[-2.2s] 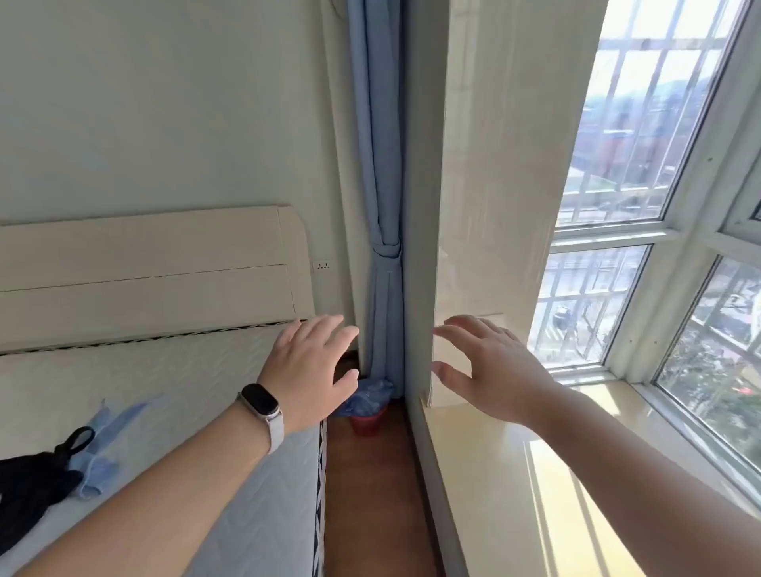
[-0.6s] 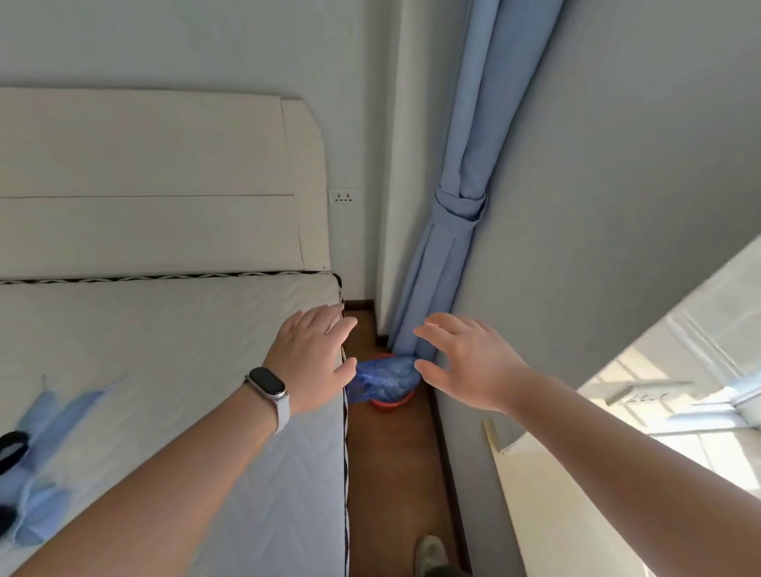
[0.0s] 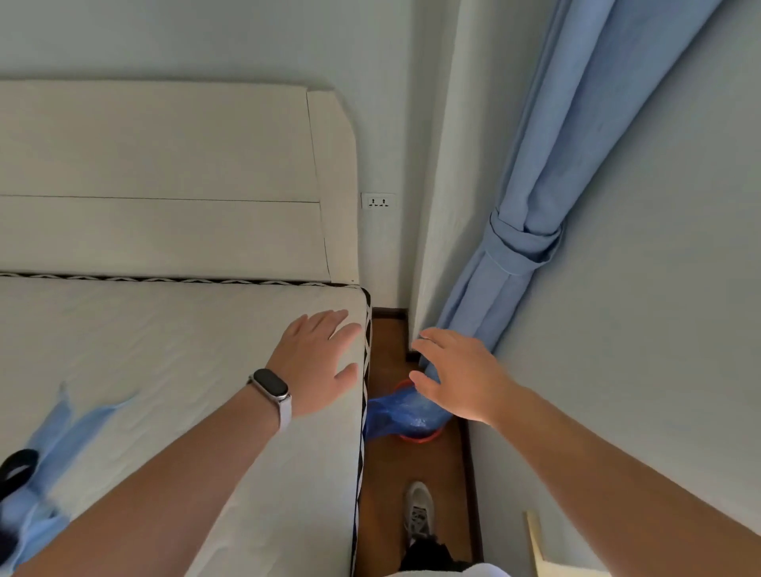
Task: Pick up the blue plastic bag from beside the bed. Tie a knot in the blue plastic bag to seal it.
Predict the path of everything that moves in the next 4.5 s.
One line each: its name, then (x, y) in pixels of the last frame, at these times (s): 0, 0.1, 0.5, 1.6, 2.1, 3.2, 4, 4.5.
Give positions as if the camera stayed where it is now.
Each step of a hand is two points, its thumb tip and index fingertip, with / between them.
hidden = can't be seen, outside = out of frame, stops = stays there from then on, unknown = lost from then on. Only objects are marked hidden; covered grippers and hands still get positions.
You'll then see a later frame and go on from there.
blue plastic bag: (404, 413) (404, 413) (404, 413) (404, 413) (420, 404) (399, 375) (412, 365) (419, 333)
left hand: (352, 365)/(354, 328) (357, 337)/(357, 303) (372, 314)/(372, 296) (388, 388)/(388, 383) (384, 391)/(381, 390) (385, 373)/(368, 383) (376, 375)/(378, 373) (388, 312)/(393, 282)
right hand: (412, 372)/(413, 338) (411, 344)/(410, 316) (422, 309)/(422, 294) (399, 395)/(399, 384) (391, 406)/(393, 405) (431, 314)/(432, 328) (445, 297)/(445, 312) (446, 268)/(448, 276)

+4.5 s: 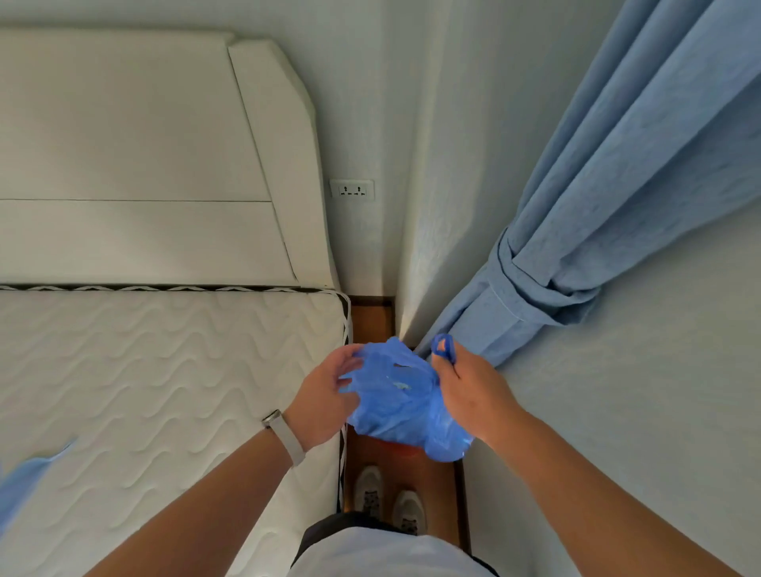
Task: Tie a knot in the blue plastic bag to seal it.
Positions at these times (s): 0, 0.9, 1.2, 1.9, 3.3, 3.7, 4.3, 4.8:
blue plastic bag: (402, 399) (403, 377) (429, 354) (477, 338) (470, 349) (482, 354) (461, 336) (453, 333)
left hand: (357, 397)/(363, 352) (404, 264)/(413, 281) (455, 155)/(480, 211) (663, 144)/(690, 142) (580, 255)/(563, 231) (550, 244)/(551, 231) (535, 219)/(517, 212) (530, 188)/(514, 179)
right hand: (436, 349)/(439, 373) (468, 244)/(454, 265) (521, 204)/(523, 239) (570, 168)/(571, 196) (549, 191)/(566, 216) (536, 176)/(602, 126) (520, 209)/(517, 249) (509, 244)/(496, 238)

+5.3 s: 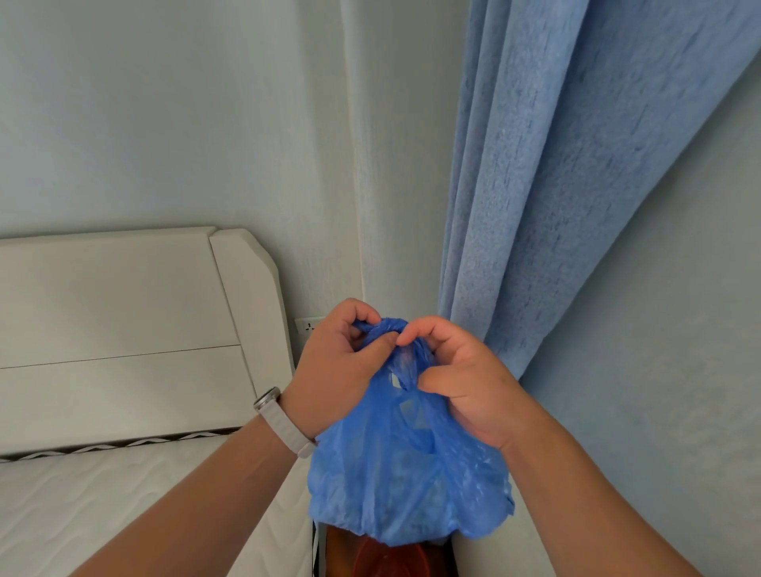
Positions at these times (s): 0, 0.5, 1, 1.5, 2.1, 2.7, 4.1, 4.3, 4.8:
blue plastic bag: (401, 452) (384, 452) (385, 465) (379, 460) (354, 492) (362, 466) (385, 482) (379, 467) (382, 466)
left hand: (396, 335)/(385, 332) (371, 329)/(379, 333) (347, 352)/(353, 324) (340, 343)/(338, 339) (290, 368)/(295, 374) (266, 373)/(276, 377) (374, 351)/(391, 343) (380, 360)/(398, 345) (361, 351)/(380, 353)
right hand: (416, 389)/(396, 347) (404, 339)/(393, 345) (401, 340)/(395, 362) (421, 325)/(411, 341) (444, 319)/(439, 343) (462, 320)/(456, 339) (383, 365)/(392, 384) (381, 364)/(396, 361) (392, 360)/(394, 366)

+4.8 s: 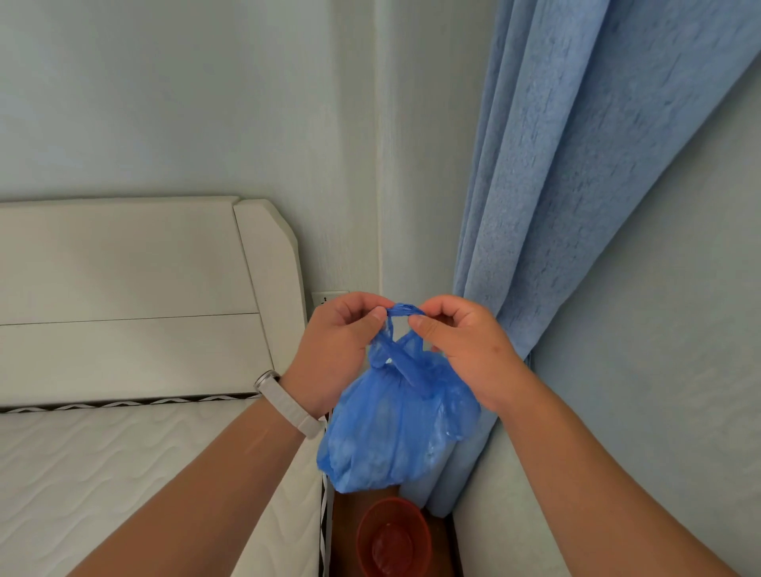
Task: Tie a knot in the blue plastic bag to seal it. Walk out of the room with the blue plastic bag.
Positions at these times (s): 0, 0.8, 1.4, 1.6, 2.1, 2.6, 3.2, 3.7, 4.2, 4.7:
blue plastic bag: (395, 413) (350, 475) outside outside hidden hidden hidden hidden hidden hidden
left hand: (379, 308)/(398, 309) (328, 361)/(332, 358) outside outside unknown
right hand: (409, 318)/(411, 322) (338, 371)/(337, 379) outside outside unknown

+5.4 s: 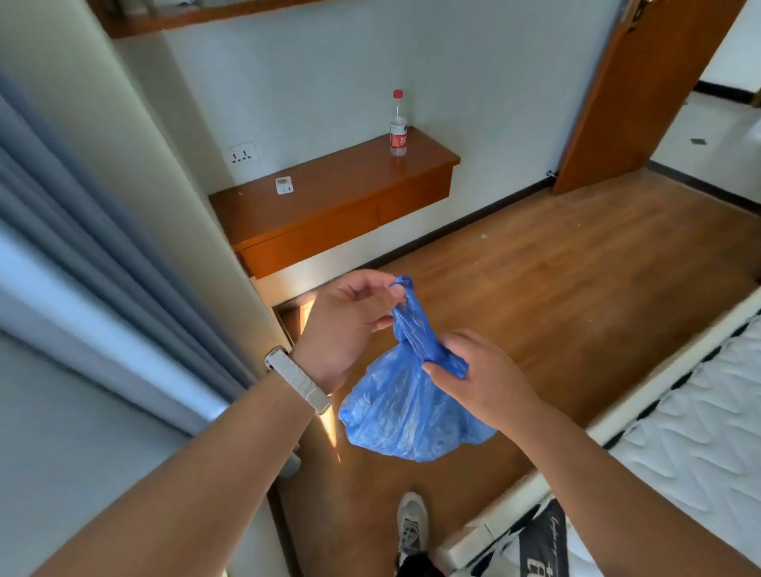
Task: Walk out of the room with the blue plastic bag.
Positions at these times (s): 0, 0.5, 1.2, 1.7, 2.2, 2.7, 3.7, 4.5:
blue plastic bag: (409, 402) (453, 271) (437, 186) (472, 157) (579, 121) (659, 106) (729, 72) outside
left hand: (399, 288)/(406, 288) (464, 178)/(467, 178) (468, 106)/(470, 101) (508, 83)/(513, 85) (624, 57)/(630, 54) (713, 41)/(722, 39) outside outside
right hand: (427, 364)/(426, 353) (468, 260)/(470, 250) (465, 186)/(472, 180) (501, 156)/(506, 150) (599, 124)/(602, 120) (681, 107)/(685, 106) (749, 73)/(753, 74) outside

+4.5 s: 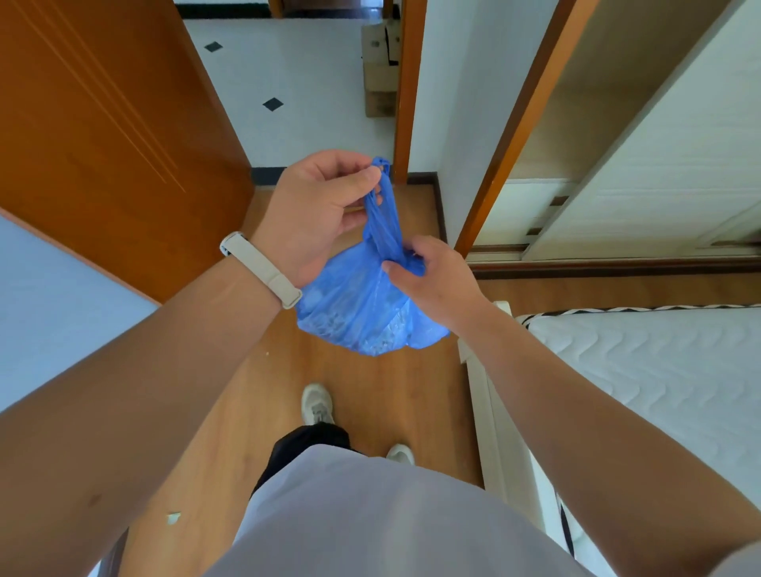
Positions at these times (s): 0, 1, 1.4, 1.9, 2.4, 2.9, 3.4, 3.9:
blue plastic bag: (366, 297) (275, 64) (304, 35) outside outside outside outside (417, 41)
left hand: (375, 175)/(379, 172) outside outside outside outside outside outside (434, 30)/(435, 27)
right hand: (387, 262)/(388, 254) (304, 57)/(309, 54) (324, 32)/(328, 32) outside outside outside outside/(420, 7) (416, 50)/(429, 57)

